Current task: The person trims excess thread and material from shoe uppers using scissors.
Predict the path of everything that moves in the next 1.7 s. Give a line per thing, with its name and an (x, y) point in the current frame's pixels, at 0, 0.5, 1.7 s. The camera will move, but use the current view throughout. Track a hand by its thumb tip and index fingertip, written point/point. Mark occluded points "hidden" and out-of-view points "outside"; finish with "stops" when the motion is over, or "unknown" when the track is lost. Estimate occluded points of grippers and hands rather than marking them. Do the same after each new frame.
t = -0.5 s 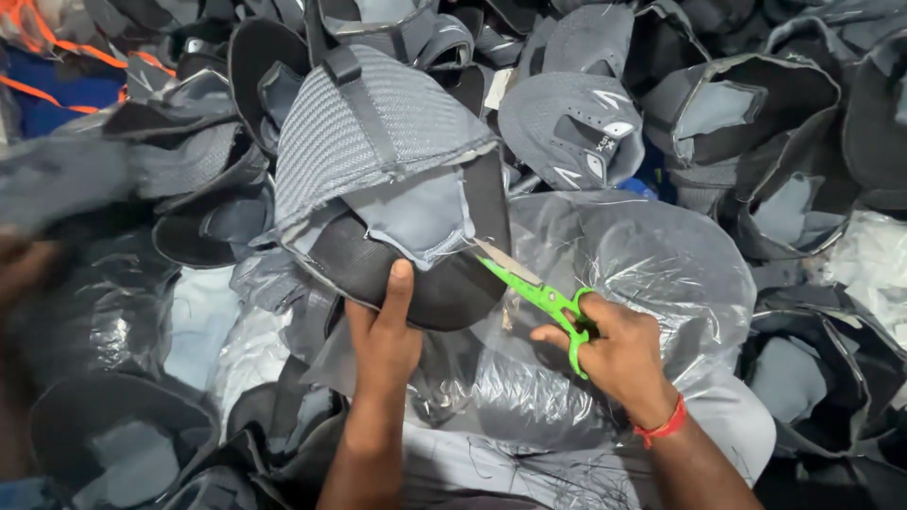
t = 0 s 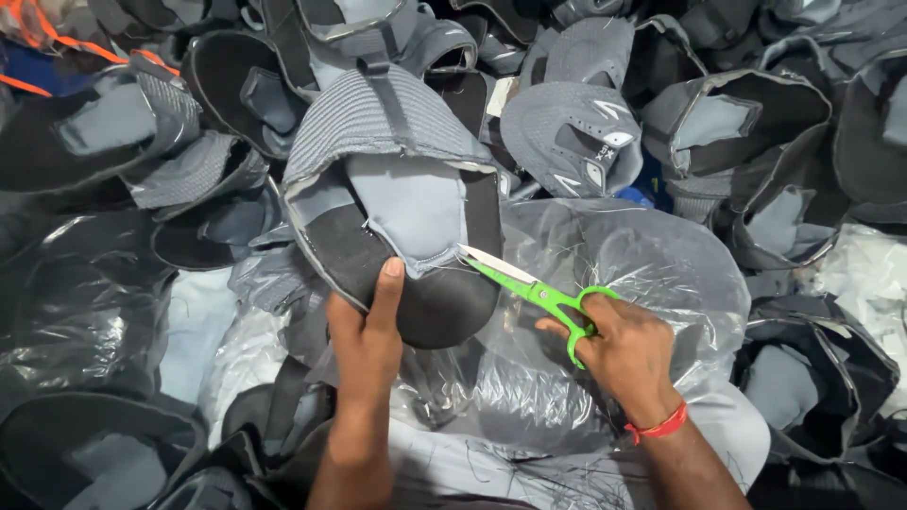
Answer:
gray knit shoe upper with black lining: (395, 208) (411, 215) (448, 226)
left hand: (391, 264)/(397, 277) (394, 258)/(401, 264) (425, 265)/(424, 266)
right hand: (542, 323)/(590, 323) (539, 326)/(585, 323) (528, 338)/(575, 331)

